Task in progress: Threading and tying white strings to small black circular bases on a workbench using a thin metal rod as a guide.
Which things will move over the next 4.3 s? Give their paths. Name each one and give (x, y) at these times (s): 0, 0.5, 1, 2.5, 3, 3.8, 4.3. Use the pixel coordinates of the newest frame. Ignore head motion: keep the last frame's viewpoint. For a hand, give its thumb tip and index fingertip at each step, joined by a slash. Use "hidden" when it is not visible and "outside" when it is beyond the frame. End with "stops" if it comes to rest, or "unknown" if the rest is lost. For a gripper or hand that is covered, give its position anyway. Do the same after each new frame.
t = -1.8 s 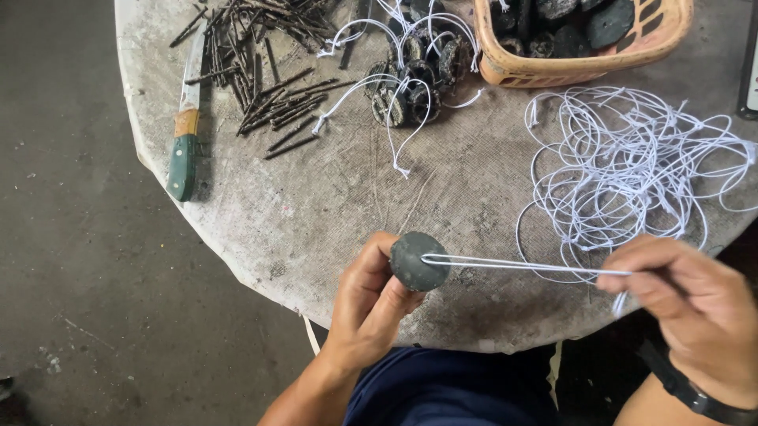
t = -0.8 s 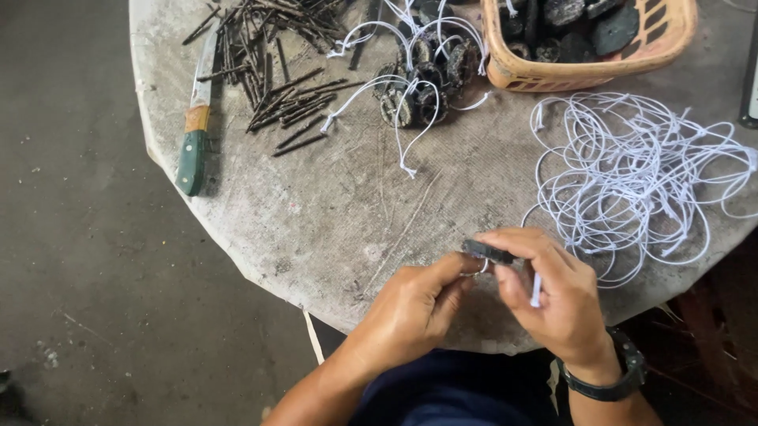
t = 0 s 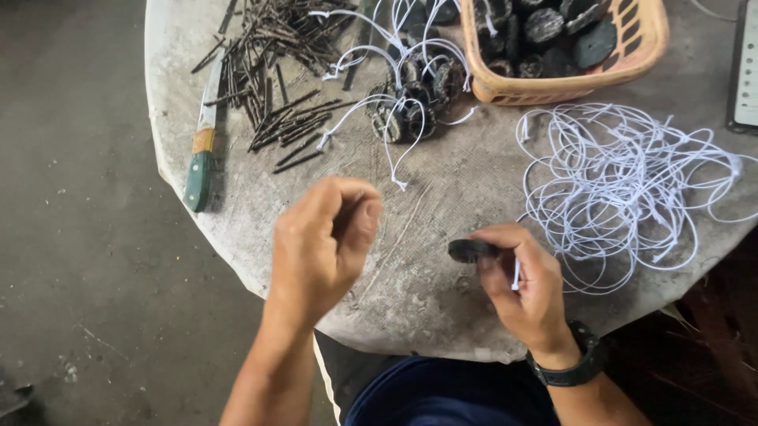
black round disc: (471, 250) (474, 254) (466, 256) (463, 252) (463, 258) (463, 245) (455, 248)
knotted white string loop: (516, 272) (518, 278) (510, 275) (506, 272) (508, 276) (506, 262) (499, 264)
thin metal hook tool with dark handle: (381, 151) (312, 23) (212, 99) hidden hidden (416, 260) (431, 260)
short dark stick: hidden hidden hidden hidden (213, 91) (427, 254) (442, 258)
left hand: (372, 205)/(373, 206) (339, 33)/(335, 41) (235, 137)/(240, 139) (217, 97)/(220, 106) (231, 121)/(233, 128) (413, 264)/(425, 251) (421, 263)/(433, 253)
right hand: (483, 263)/(475, 239) (485, 266)/(477, 246) (476, 264)/(467, 244) (471, 264)/(467, 242) (475, 269)/(468, 247) (472, 254)/(463, 222) (470, 259)/(457, 226)

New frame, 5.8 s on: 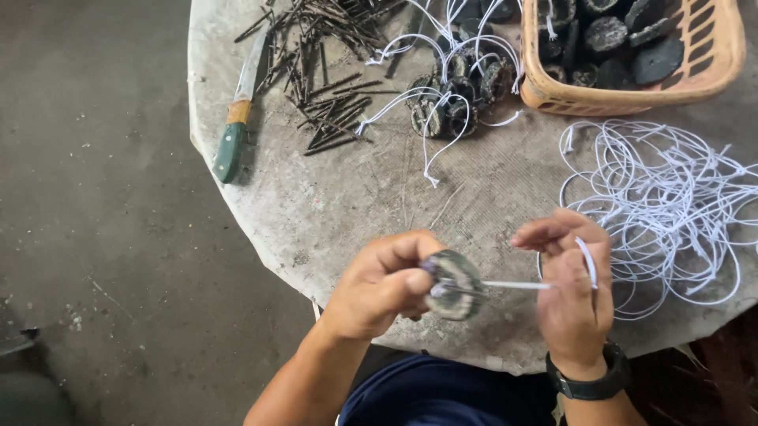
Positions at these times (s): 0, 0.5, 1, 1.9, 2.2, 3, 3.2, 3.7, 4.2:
black round disc: (451, 285) (314, 89) hidden hidden hidden (458, 97) stops
black round disc: (657, 60) (657, 60) (657, 60) (662, 67) (659, 132) (546, 217) (548, 217) (533, 223) (510, 234)
knotted white string loop: (533, 285) (349, 168) (370, 64) hidden hidden (389, 88) stops
thin metal hook tool with dark handle: hidden hidden hidden hidden (599, 78) (536, 236) (523, 233) (520, 228) hidden
left hand: (433, 279)/(439, 283) (326, 118)/(332, 128) (518, 86)/(500, 75) (661, 31)/(649, 13) (623, 115)/(618, 119) (519, 243)/(528, 238) (517, 239)/(521, 228) (504, 236)/(507, 229) (500, 247)/(491, 237)
right hand: (568, 256)/(547, 229) (563, 266)/(533, 208) (544, 259)/(524, 214) (546, 259)/(522, 227) (555, 257)/(563, 216) (558, 238)/(544, 215) (565, 238)/(543, 234) (540, 240)/(549, 234) (524, 248)/(525, 240)

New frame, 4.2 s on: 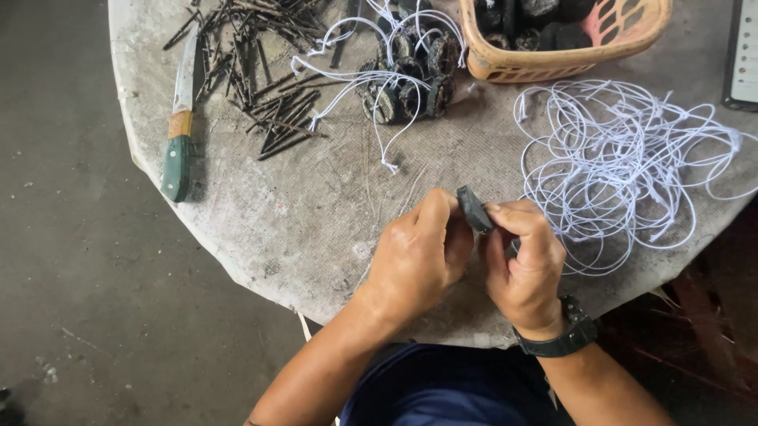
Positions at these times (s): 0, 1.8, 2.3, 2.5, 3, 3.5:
black round disc: (474, 209) (455, 213) (438, 206) (433, 198) (456, 211) (432, 206)
knotted white string loop: hidden (699, 222) (728, 131) (698, 159) (615, 234) (559, 247)
knotted white string loop: hidden hidden (500, 149) (466, 177) stops
left hand: (466, 224)/(455, 215) (440, 224)/(434, 220) (427, 218)/(423, 211) (418, 213)/(418, 209) (437, 219)/(440, 217) (452, 236)/(441, 206)
right hand: (490, 221)/(489, 213) outside (693, 137)/(649, 126) unknown

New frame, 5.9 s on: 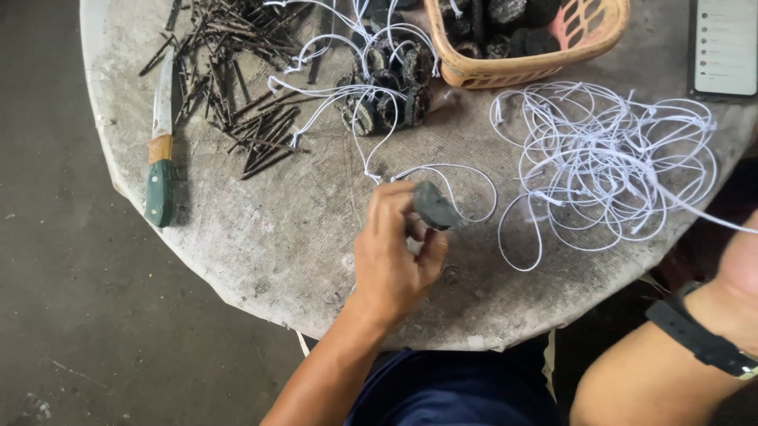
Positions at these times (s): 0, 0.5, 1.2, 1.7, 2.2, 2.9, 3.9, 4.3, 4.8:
black round disc: (435, 206) (525, 231) (493, 246) (487, 246) (484, 242) (459, 251) (412, 245) (183, 227) (380, 205)
knotted white string loop: hidden (608, 283) (487, 310) (513, 235) (494, 263) (466, 306) (483, 247) (432, 202) (664, 162)
thin metal hook tool with dark handle: hidden (490, 237) (505, 240) (499, 241) (496, 236) (467, 247) (414, 242) (233, 235) (384, 199)
left hand: (428, 227)/(420, 209) (502, 250)/(513, 227) (500, 271)/(489, 259) (487, 261)/(486, 237) (470, 263)/(476, 242) (472, 271)/(463, 241) (432, 271)/(416, 229) (260, 222)/(264, 216) (400, 231)/(381, 203)

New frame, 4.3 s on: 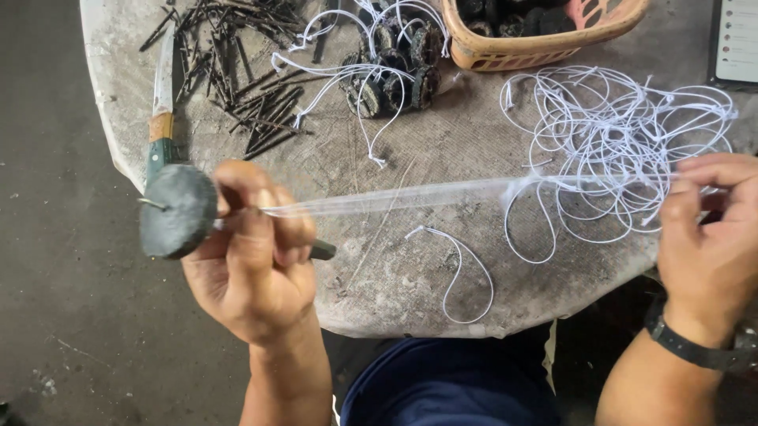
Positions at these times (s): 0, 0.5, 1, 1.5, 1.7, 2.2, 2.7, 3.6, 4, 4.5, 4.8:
black round disc: (178, 212) (385, 195) (406, 221) (478, 262) (491, 269) (483, 269) (496, 287) (473, 313) (456, 286) (471, 252) (477, 254)
knotted white string loop: (438, 193) (684, 157) hidden hidden hidden hidden hidden hidden hidden hidden hidden
knotted white string loop: (462, 272) (462, 272) (417, 259) (606, 218) (597, 228) (616, 221) (517, 228) (514, 230) (532, 237) (493, 277) (500, 277)
thin metal hook tool with dark handle: (231, 221) (389, 188) (418, 213) hidden hidden hidden hidden hidden hidden hidden hidden
left hand: (259, 209)/(263, 203) (405, 222)/(386, 193) (387, 237)/(395, 228) (462, 267)/(467, 263) (475, 272)/(477, 269) (462, 262)/(461, 262) (476, 279)/(469, 279) (456, 315)/(461, 316) (444, 291)/(448, 295) (457, 269)/(455, 279) (453, 284)/(473, 266)
right hand: (689, 188)/(686, 181) (695, 168)/(721, 144) (456, 247)/(455, 237) (627, 159)/(634, 146) (632, 166)/(631, 157) (607, 168)/(607, 146) (513, 179)/(504, 163) (553, 157)/(555, 146) (618, 182)/(630, 163) (482, 276)/(482, 242) (491, 274)/(484, 243)

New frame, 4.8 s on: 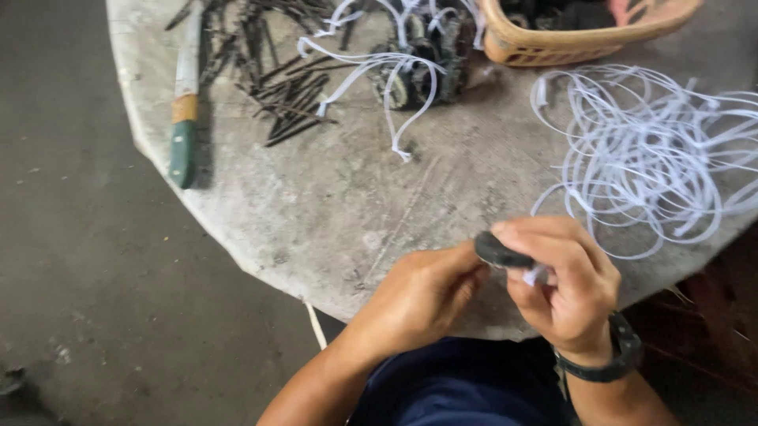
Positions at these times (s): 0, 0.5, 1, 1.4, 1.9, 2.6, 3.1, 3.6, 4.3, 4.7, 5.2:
black round disc: (503, 251) (503, 240) (486, 238) (495, 230) (494, 231) (486, 230) (480, 232) (491, 226) (504, 217) (490, 207) (492, 211)
knotted white string loop: (532, 276) (514, 256) (499, 253) (507, 248) (507, 249) (499, 247) (495, 248) (504, 242) (522, 225) (503, 219) (502, 218)
thin metal hook tool with dark handle: hidden hidden (240, 105) (244, 134) hidden hidden hidden hidden hidden (435, 240) (448, 224)
short dark stick: hidden hidden hidden hidden hidden hidden hidden hidden hidden (482, 246) (484, 225)
left hand: (474, 280)/(496, 264) (293, 164)/(292, 166) (248, 125)/(244, 129) (258, 148)/(253, 147) (215, 97)/(219, 103) (200, 67)/(192, 72) (176, 67)/(181, 80) (219, 45)/(222, 57) (259, 75)/(261, 33) (461, 241)/(463, 235) (476, 226)/(470, 222)
right hand: (518, 272)/(511, 240) (510, 254)/(511, 231) (494, 248)/(493, 231) (505, 239)/(501, 222) (503, 241)/(500, 223) (497, 238)/(494, 222) (490, 240)/(484, 226) (501, 233)/(496, 218) (519, 215)/(516, 190) (500, 225)/(503, 178) (503, 223)/(497, 183)

